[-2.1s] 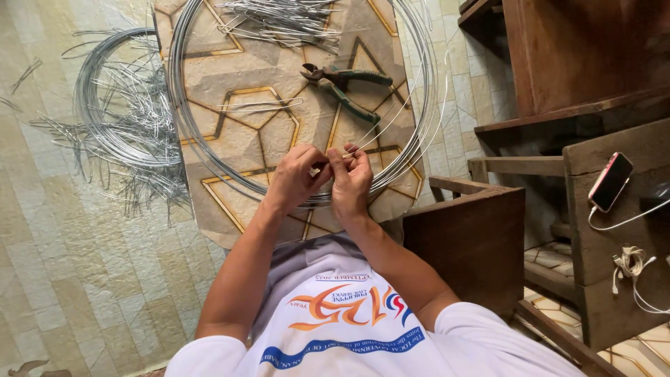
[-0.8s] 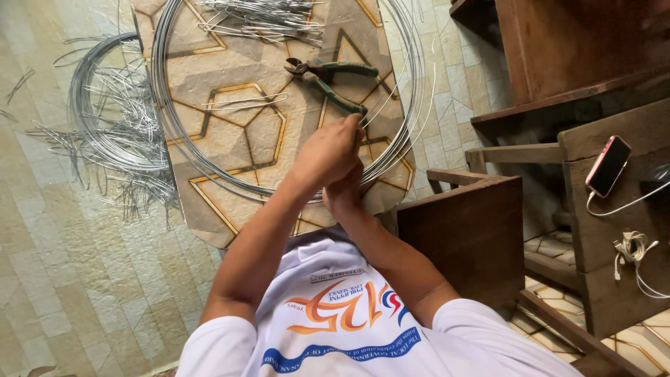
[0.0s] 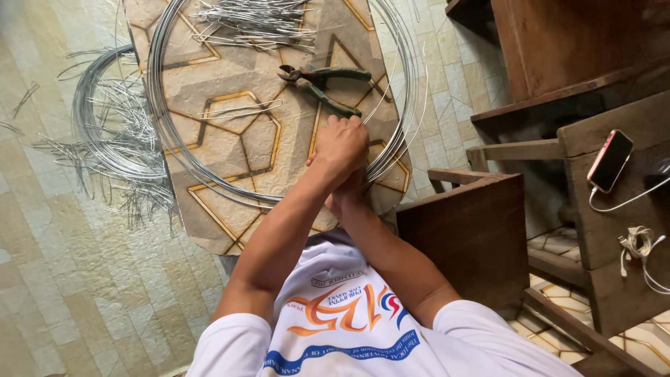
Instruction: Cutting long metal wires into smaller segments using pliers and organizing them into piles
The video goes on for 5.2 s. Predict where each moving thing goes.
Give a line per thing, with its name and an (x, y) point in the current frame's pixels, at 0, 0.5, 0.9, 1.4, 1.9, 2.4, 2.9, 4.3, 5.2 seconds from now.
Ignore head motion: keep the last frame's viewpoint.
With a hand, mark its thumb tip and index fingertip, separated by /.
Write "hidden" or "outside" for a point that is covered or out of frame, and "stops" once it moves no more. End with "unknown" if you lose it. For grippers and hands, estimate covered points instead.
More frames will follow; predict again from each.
large coil of silver wire: (283, 78) (278, 76) (276, 76) (279, 78) (280, 78) (274, 85) (270, 88) (280, 81) (275, 79)
left hand: (363, 137)/(352, 133) (361, 134)/(352, 132) (360, 134)/(352, 130) (360, 134)/(351, 131) (359, 132)/(354, 135) (288, 160)/(292, 161) (292, 161)/(292, 166) (283, 165)/(274, 163) (291, 157)/(287, 155)
right hand: (325, 150)/(328, 144) (323, 154)/(328, 147) (317, 158)/(324, 149) (312, 163)/(319, 153) (303, 166)/(313, 153) (316, 164)/(313, 142) (307, 165)/(305, 162) (305, 162)/(305, 162) (304, 159)/(304, 158)

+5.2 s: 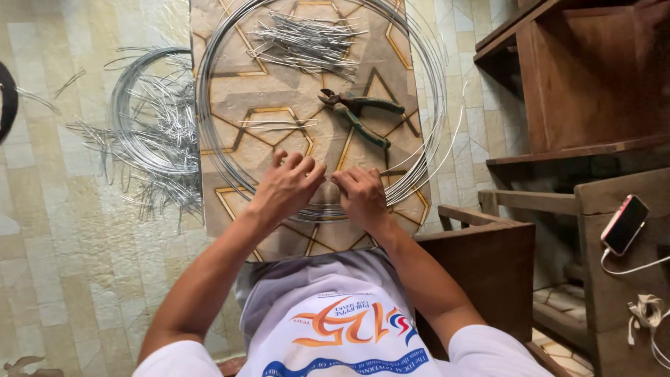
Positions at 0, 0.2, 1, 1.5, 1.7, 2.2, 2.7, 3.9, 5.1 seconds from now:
green-handled cutting pliers: (359, 112) (359, 112) (358, 104) (385, 211) (378, 211) (370, 204) (369, 202) (375, 195) (376, 193)
large coil of silver wire: (318, 103) (318, 104) (317, 100) (314, 98) (313, 98) (309, 98) (309, 99) (304, 104) (316, 104)
left hand: (320, 177)/(316, 175) (323, 179)/(322, 178) (325, 179)/(325, 174) (326, 170)/(326, 167) (324, 169)/(325, 166) (323, 170)/(324, 166) (322, 171)/(325, 167) (328, 176)/(327, 174) (347, 180)/(354, 164)
right hand: (332, 180)/(332, 179) (331, 177)/(333, 174) (361, 124)/(367, 124) (391, 221)/(378, 217) (384, 220)/(375, 218) (372, 212)/(371, 217) (370, 213)/(368, 217) (358, 225)/(378, 212) (364, 213)/(381, 217)

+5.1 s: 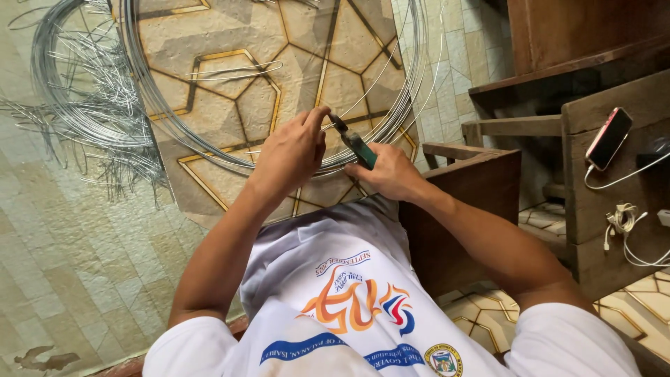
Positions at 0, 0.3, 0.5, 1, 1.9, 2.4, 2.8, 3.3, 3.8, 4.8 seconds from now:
green-handled cutting pliers: (356, 145) (355, 143) (354, 144) (354, 145) (354, 146) (362, 147) (350, 178) (340, 178) stops
short straight wire segments: hidden hidden hidden hidden hidden (292, 141) (298, 139) (310, 138) (292, 52) hidden
left hand: (322, 134)/(327, 115) (320, 137)/(336, 111) (321, 136)/(348, 112) (311, 130)/(345, 113) (309, 136)/(341, 118) (309, 138)/(339, 122) (307, 141)/(340, 135) (306, 142)/(338, 139) (293, 57)/(328, 32) (259, 169)/(259, 164)
right hand: (345, 169)/(364, 170) (349, 163)/(363, 168) (345, 164)/(363, 167) (344, 164)/(362, 168) (343, 164)/(359, 166) (365, 169)/(371, 173) (359, 194)/(353, 164) (362, 129)/(350, 104) (349, 119)/(349, 113) (367, 137)/(368, 132)

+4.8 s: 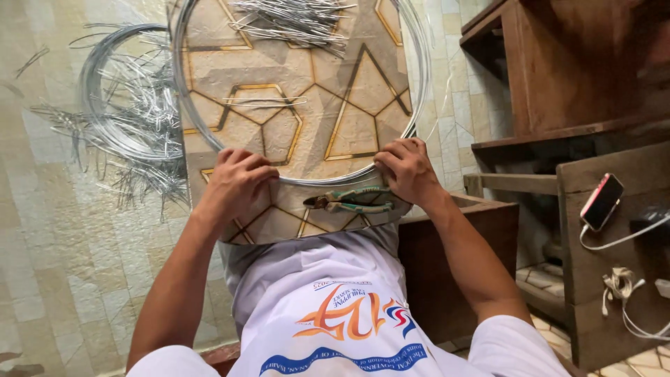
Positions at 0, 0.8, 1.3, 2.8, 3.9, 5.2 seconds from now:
large coil of silver wire: (301, 67) (296, 70) (299, 72) (286, 74) stops
hairpin-bent wire piece: (266, 102) (266, 102) (266, 102) (280, 111) (307, 118) (303, 113)
left hand: (273, 181)/(274, 177) (187, 116)/(191, 113) (176, 99)/(188, 92) (255, 101)/(254, 100) (292, 112)/(290, 106) (270, 108)/(268, 104)
right hand: (375, 164)/(376, 160) (280, 180)/(284, 180) (270, 176)/(264, 179) (327, 125)/(327, 121) (324, 123)/(326, 116) (341, 122)/(366, 106)

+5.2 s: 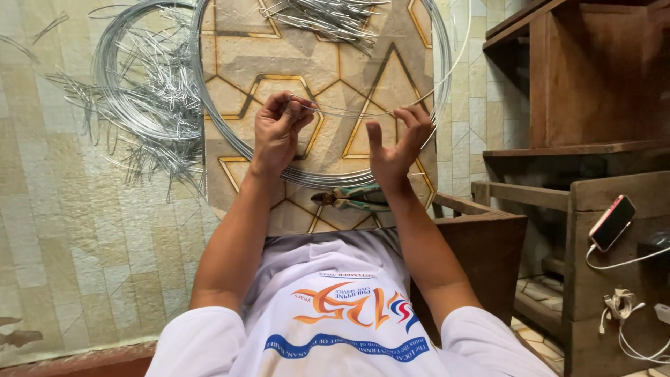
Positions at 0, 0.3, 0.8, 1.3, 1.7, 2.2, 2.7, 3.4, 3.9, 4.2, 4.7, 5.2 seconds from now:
hairpin-bent wire piece: (327, 110) (324, 107) (324, 111) (320, 111) (320, 112) (319, 114) (317, 114) (310, 113) (304, 114) (297, 112) (301, 113) (311, 120)
left hand: (296, 102)/(294, 98) (291, 102)/(290, 98) (289, 102)/(286, 97) (286, 101)/(284, 98) (288, 102)/(285, 99) (289, 101)/(287, 98) (288, 100)/(286, 97) (338, 128)/(338, 118) (336, 128)/(335, 121) (330, 124)/(328, 119) (333, 126)/(331, 122) (334, 131)/(338, 128)
right hand: (368, 125)/(395, 111) (358, 122)/(375, 103) (349, 129)/(373, 100) (356, 122)/(362, 118) (353, 123)/(361, 117) (351, 129)/(351, 120) (349, 130)/(349, 127) (344, 132)/(346, 134) (342, 132)/(343, 130) (350, 129)/(348, 123) (351, 132)/(347, 131) (349, 131)/(344, 132)

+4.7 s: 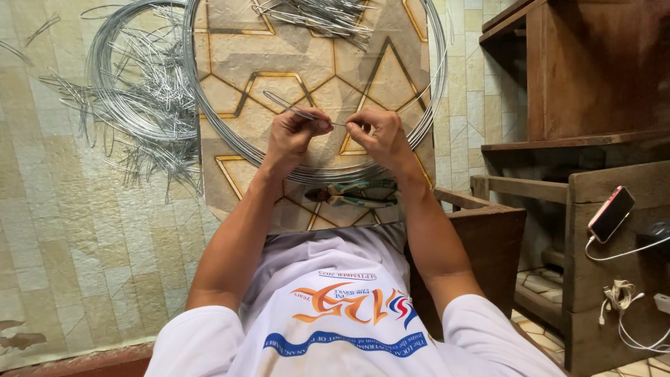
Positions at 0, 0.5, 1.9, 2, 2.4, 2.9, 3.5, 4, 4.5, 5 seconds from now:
large coil of silver wire: (315, 67) (316, 66) (330, 62) (330, 60) (329, 59) (324, 58) (318, 58) (320, 60) (314, 69) (314, 68)
hairpin-bent wire piece: (296, 109) (306, 116) (305, 114) (309, 110) (319, 111) (315, 111) (320, 111) (319, 112) (320, 119) (303, 121)
left hand: (328, 122)/(327, 117) (330, 127)/(334, 123) (305, 121)/(310, 109) (308, 124)/(313, 111) (342, 128)/(346, 123) (343, 128)/(347, 124) (338, 120)/(339, 118) (338, 122)/(338, 118) (335, 123)/(335, 118) (338, 129)/(337, 127)
right hand: (347, 127)/(343, 126) (345, 126)/(340, 127) (345, 128)/(343, 127) (345, 128)/(343, 128) (347, 126)/(344, 125) (348, 125)/(350, 115) (347, 119)/(408, 106) (342, 124)/(393, 105) (336, 122)/(347, 110) (343, 116)/(401, 97)

